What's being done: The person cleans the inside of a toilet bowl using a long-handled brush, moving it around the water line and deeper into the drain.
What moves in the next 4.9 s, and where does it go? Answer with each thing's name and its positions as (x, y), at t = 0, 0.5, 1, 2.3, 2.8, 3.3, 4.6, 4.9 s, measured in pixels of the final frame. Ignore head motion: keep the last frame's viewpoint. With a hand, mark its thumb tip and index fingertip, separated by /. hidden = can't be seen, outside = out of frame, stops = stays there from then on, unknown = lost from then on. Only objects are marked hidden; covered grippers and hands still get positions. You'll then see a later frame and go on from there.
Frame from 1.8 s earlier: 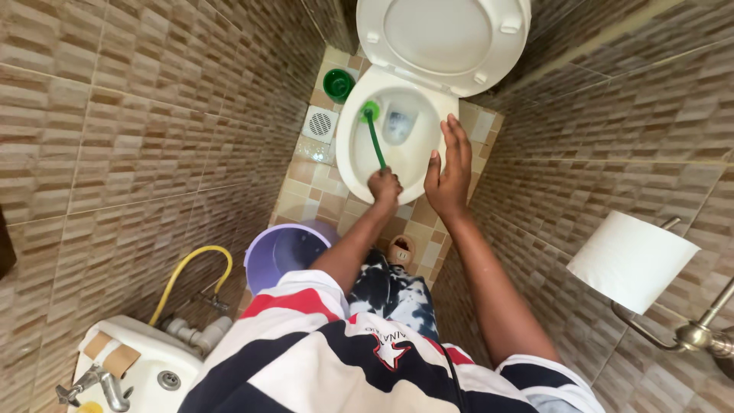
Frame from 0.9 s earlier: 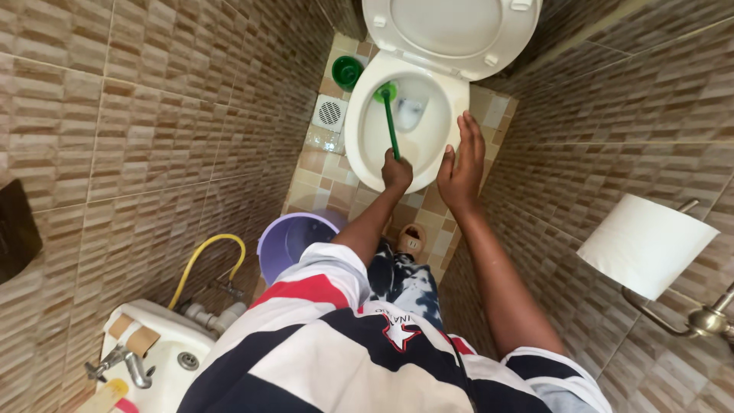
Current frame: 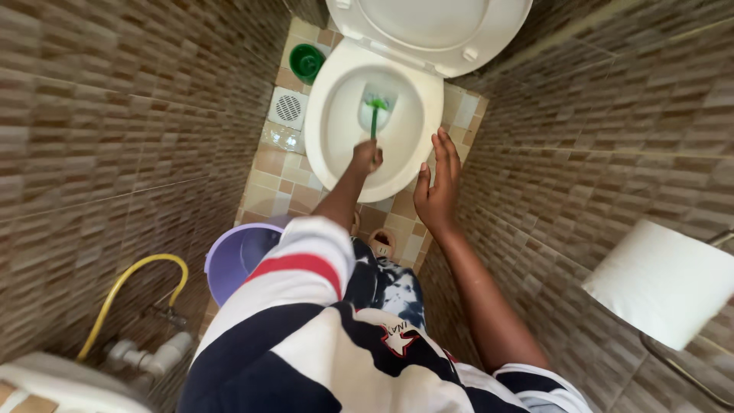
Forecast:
green toilet brush: (374, 123) (353, 126) (358, 126) (375, 142) (353, 142) (350, 157) (351, 155) (383, 176)
left hand: (377, 135)/(378, 139) (365, 158)/(369, 159) (370, 156)/(379, 164) (375, 159)/(374, 165) (371, 167)/(380, 177) (369, 172)/(379, 182) (339, 204)/(339, 186) (370, 211)/(371, 203)
right hand: (427, 162)/(436, 134) (421, 159)/(429, 126) (424, 169)/(433, 137) (430, 166)/(443, 136) (419, 161)/(431, 127) (423, 166)/(437, 132) (418, 169)/(423, 146) (415, 171)/(418, 150)

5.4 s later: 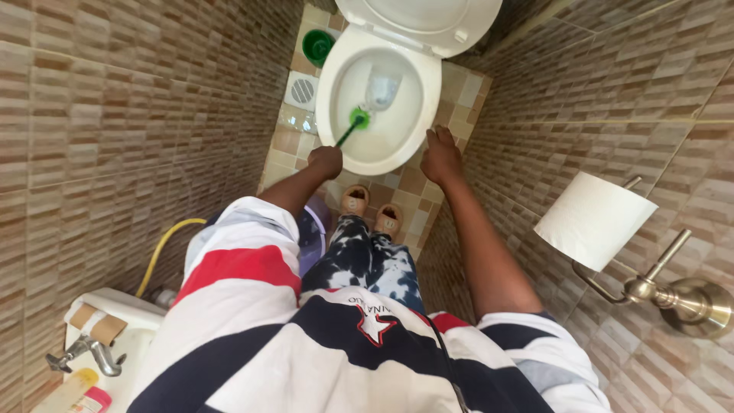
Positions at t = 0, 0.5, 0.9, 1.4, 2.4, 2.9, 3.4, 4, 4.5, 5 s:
green toilet brush: (346, 133) (395, 136) (393, 115) (395, 105) (398, 119) (383, 149) (372, 102) (389, 122) (365, 114) (364, 105)
left hand: (332, 170)/(331, 166) (406, 182)/(402, 174) (348, 206)/(346, 189) (316, 210)/(312, 209) (312, 137)/(310, 129) (321, 138)/(317, 133) (323, 141)/(320, 136) (329, 140)/(328, 134) (317, 113)/(313, 106) (321, 111)/(316, 104)
right hand: (430, 152)/(431, 130) (386, 160)/(383, 172) (405, 145)/(413, 147) (401, 138)/(405, 117) (405, 152)/(409, 131) (409, 160)/(406, 144) (377, 119)/(383, 115) (404, 156)/(406, 140) (378, 150)/(381, 139) (373, 140)/(378, 133)

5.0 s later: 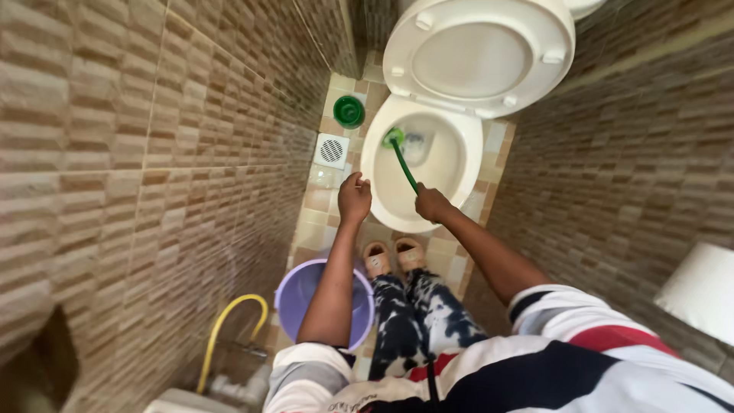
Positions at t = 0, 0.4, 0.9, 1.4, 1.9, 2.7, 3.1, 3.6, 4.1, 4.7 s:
green toilet brush: (405, 166) (397, 182) (414, 167) (417, 169) (427, 186) (436, 139) (453, 149) (457, 152) (446, 152) (455, 156)
left hand: (367, 180)/(360, 173) (371, 180)/(364, 174) (372, 189)/(366, 181) (369, 197)/(365, 188) (355, 207)/(353, 197) (357, 230)/(350, 219) (352, 234)/(346, 222) (354, 236)/(346, 223) (355, 233)/(347, 220) (361, 229)/(354, 216)
right hand: (419, 200)/(421, 191) (415, 224)/(414, 202) (421, 197)/(428, 186) (421, 196)/(422, 196) (436, 218)/(437, 212) (468, 171)/(462, 164) (483, 175)/(483, 192) (487, 188)/(482, 189) (480, 185)/(476, 191) (484, 187)/(479, 198)

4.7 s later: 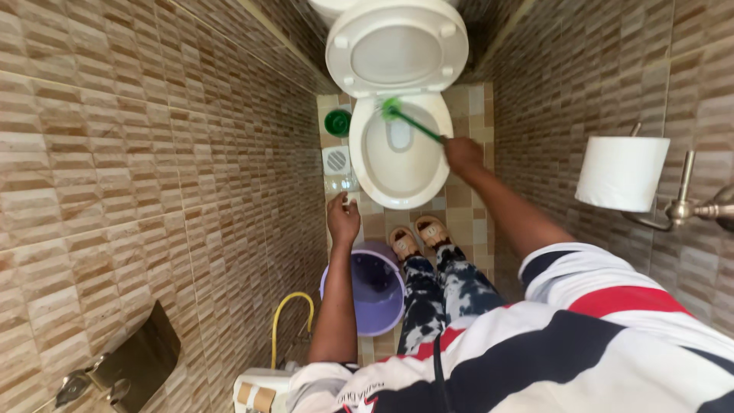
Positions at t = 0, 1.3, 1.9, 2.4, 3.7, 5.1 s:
green toilet brush: (417, 124) (418, 126) (416, 150) (399, 150) (398, 155) (432, 135)
right hand: (448, 142)/(449, 153) (444, 141)/(450, 157) (441, 183)/(440, 169) (408, 174)/(411, 169) (413, 182)/(416, 182) (446, 155)/(451, 158)

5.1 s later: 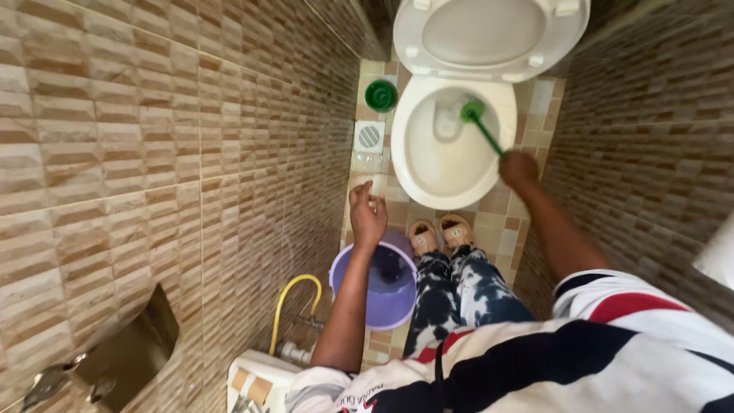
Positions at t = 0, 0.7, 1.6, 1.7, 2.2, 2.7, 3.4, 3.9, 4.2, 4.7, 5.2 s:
green toilet brush: (487, 135) (448, 123) (467, 122) (475, 128) (472, 132) (464, 129) (447, 158) (439, 135) (457, 119) (464, 136) (459, 142)
left hand: (380, 197)/(370, 181) (379, 200)/(372, 185) (395, 205)/(385, 189) (392, 206)/(383, 191) (393, 205)/(382, 189) (388, 205)/(378, 189) (453, 177)/(455, 180) (436, 161)/(431, 153) (470, 118)/(468, 124) (471, 157)/(472, 152) (465, 174)/(457, 150)
right hand: (499, 161)/(502, 165) (444, 127)/(448, 136) (471, 140)/(470, 145) (474, 154)/(470, 156) (479, 156)/(478, 149) (474, 147)/(476, 147) (459, 185)/(455, 182) (538, 222)/(536, 216) (532, 205)/(528, 195) (522, 139)/(523, 122) (524, 158)/(525, 145)

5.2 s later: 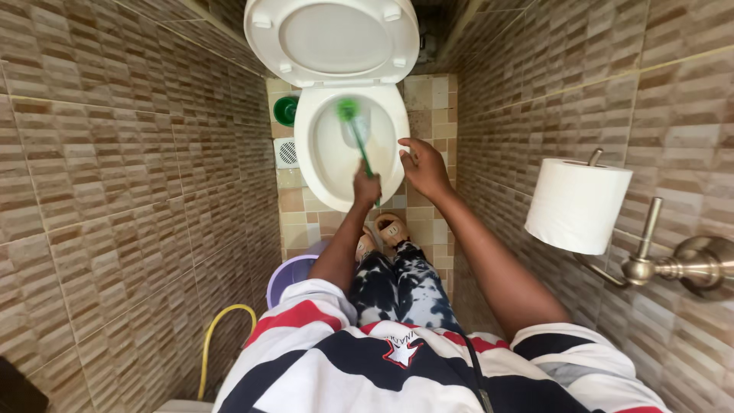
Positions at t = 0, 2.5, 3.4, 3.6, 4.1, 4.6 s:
green toilet brush: (360, 145) (316, 160) (365, 144) (352, 150) (357, 134) (357, 181)
left hand: (373, 174)/(360, 152) (323, 192)/(323, 195) (364, 181)/(357, 169) (356, 180)/(352, 176) (353, 169)/(350, 169) (350, 219)/(348, 207)
right hand: (400, 151)/(401, 139) (398, 171)/(398, 159) (398, 174)/(397, 164) (397, 173)/(397, 163) (400, 183)/(399, 174) (405, 180)/(402, 168)

